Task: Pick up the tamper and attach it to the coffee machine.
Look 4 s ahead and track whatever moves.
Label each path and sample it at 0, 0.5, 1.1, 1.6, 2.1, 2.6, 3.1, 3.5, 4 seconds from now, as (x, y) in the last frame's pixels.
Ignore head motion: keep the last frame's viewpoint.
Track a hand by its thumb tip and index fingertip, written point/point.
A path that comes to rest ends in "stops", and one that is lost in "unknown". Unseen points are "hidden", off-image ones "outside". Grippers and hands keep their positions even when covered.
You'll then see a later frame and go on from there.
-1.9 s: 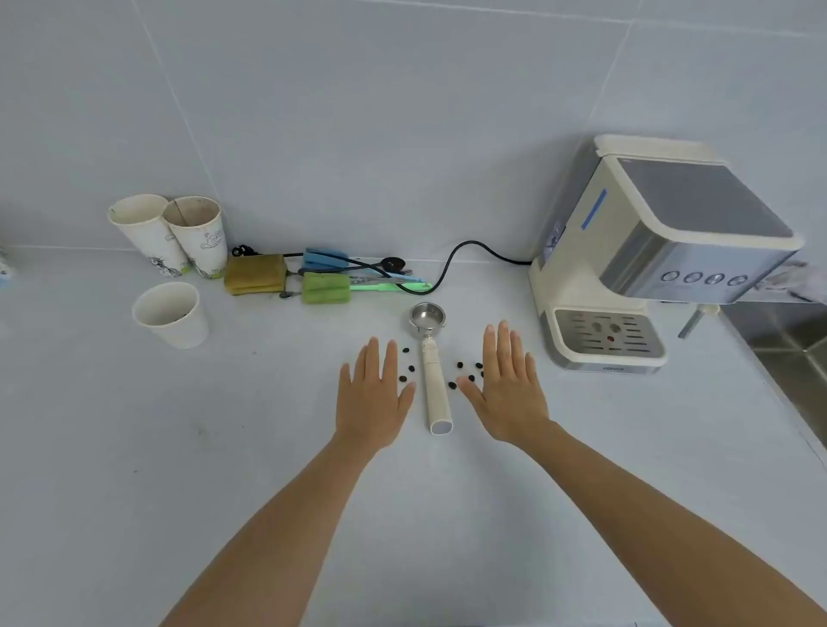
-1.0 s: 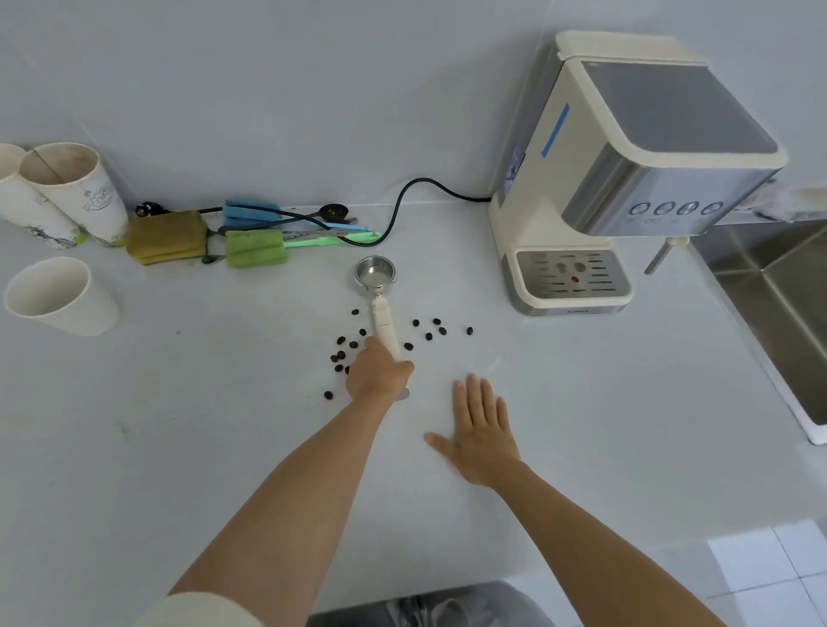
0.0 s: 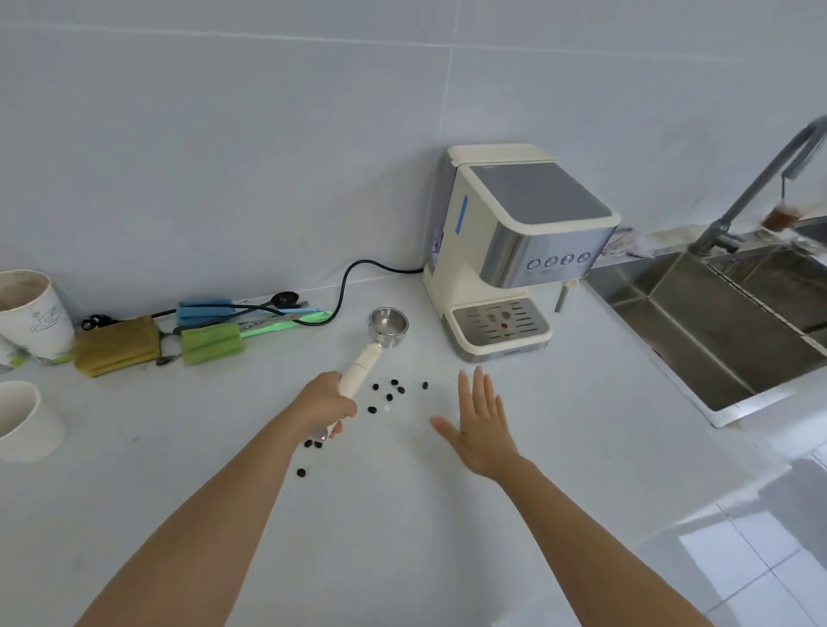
cream-handled portafilter (tamper): (360, 368) (451, 338) (474, 313) (486, 304) (487, 299) (499, 304) (524, 307) (530, 307) (532, 307)
left hand: (352, 410)/(349, 394) (437, 376)/(438, 362) (467, 341)/(465, 329) (478, 330)/(481, 320) (482, 325)/(484, 314) (494, 331)/(495, 320) (527, 337)/(521, 325) (537, 336)/(522, 328) (541, 335)/(522, 328)
right hand: (427, 411)/(462, 367) (559, 227)/(576, 174) (558, 230)/(556, 184) (567, 236)/(555, 203) (578, 220)/(555, 201) (555, 235)/(555, 196) stops

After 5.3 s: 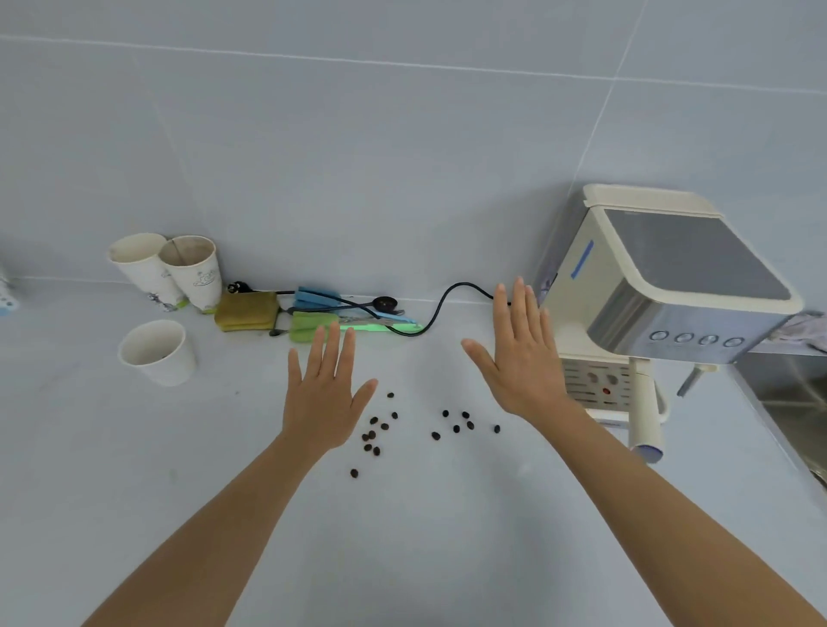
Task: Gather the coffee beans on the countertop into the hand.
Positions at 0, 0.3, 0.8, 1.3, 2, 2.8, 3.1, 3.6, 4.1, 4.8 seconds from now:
dark coffee beans: (406, 427) (406, 427) (406, 427) (398, 434) (398, 423) (396, 486) (389, 484) (385, 493) (400, 472) hidden
left hand: (374, 367)/(343, 334) (338, 413)/(325, 361) (356, 477)/(338, 432) unknown
right hand: (459, 337)/(501, 281) (455, 371)/(490, 327) (461, 438)/(493, 399) (437, 436)/(465, 399) (405, 430)/(418, 396) (388, 493)/(396, 451) (378, 502)/(395, 449) (362, 532)/(389, 445) (379, 480)/(382, 467) (381, 449)/(402, 485)

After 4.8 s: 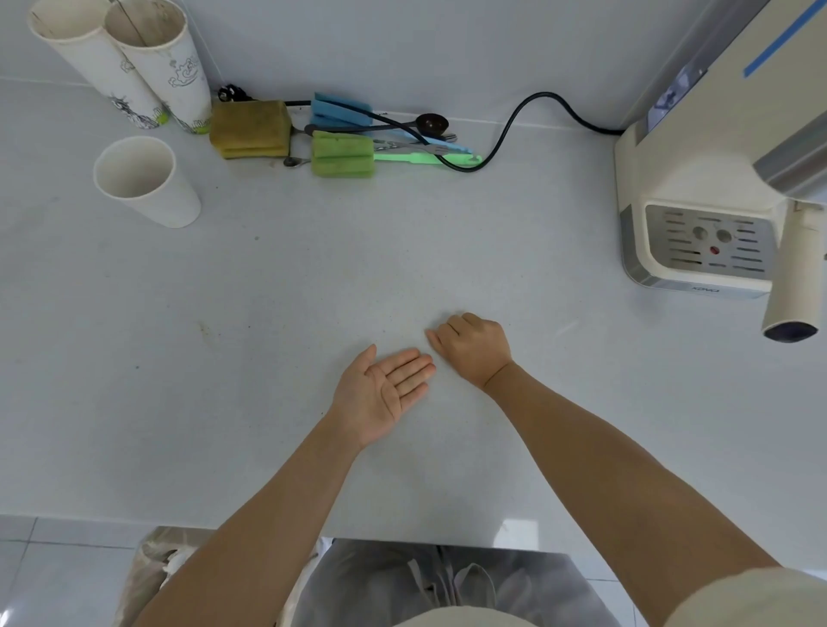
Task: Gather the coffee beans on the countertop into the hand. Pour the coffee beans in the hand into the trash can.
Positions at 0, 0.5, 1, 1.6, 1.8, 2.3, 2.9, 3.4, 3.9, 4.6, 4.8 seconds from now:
dark coffee beans: hidden hidden hidden hidden hidden (394, 401) (385, 405) (360, 396) (262, 492) outside outside
left hand: (379, 347)/(419, 357) (381, 339)/(421, 351) (432, 342)/(467, 341) (432, 355)/(473, 355) (427, 359)/(461, 351) (391, 371)/(433, 375) (383, 377)/(420, 377) (355, 364)/(384, 363) (238, 455)/(258, 456) outside outside
right hand: (434, 309)/(455, 346) (448, 312)/(464, 342) (412, 324)/(435, 354) (413, 338)/(418, 377) (419, 360)/(417, 384) (498, 346)/(499, 318) (495, 348)/(493, 358) (377, 377)/(367, 369) (284, 472)/(237, 486) outside outside

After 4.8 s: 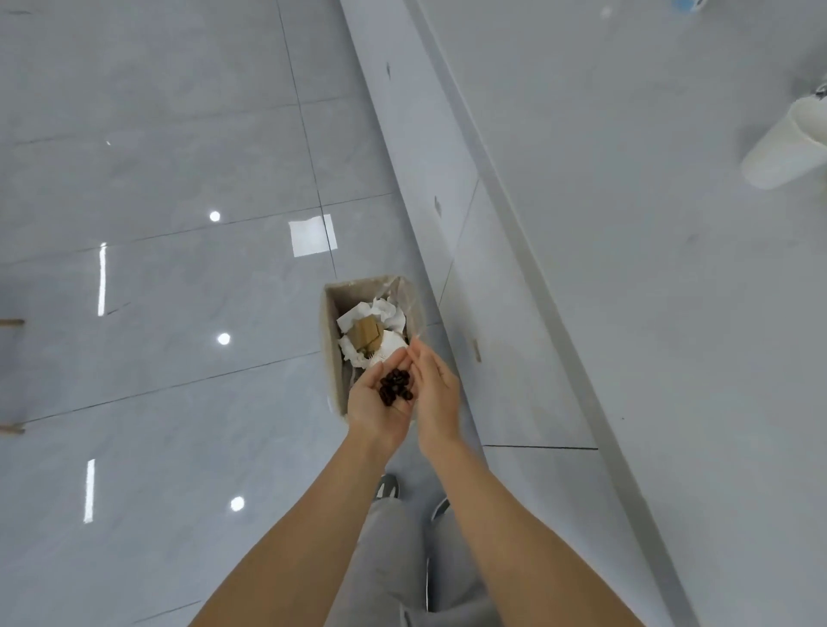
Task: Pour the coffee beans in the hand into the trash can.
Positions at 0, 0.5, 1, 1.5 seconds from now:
left hand: (385, 365)/(413, 350) (393, 381)/(401, 377) (391, 371)/(395, 379) (381, 354)/(397, 360)
right hand: (413, 349)/(391, 361) (398, 374)/(383, 376) (412, 356)/(397, 368) (417, 341)/(404, 350)

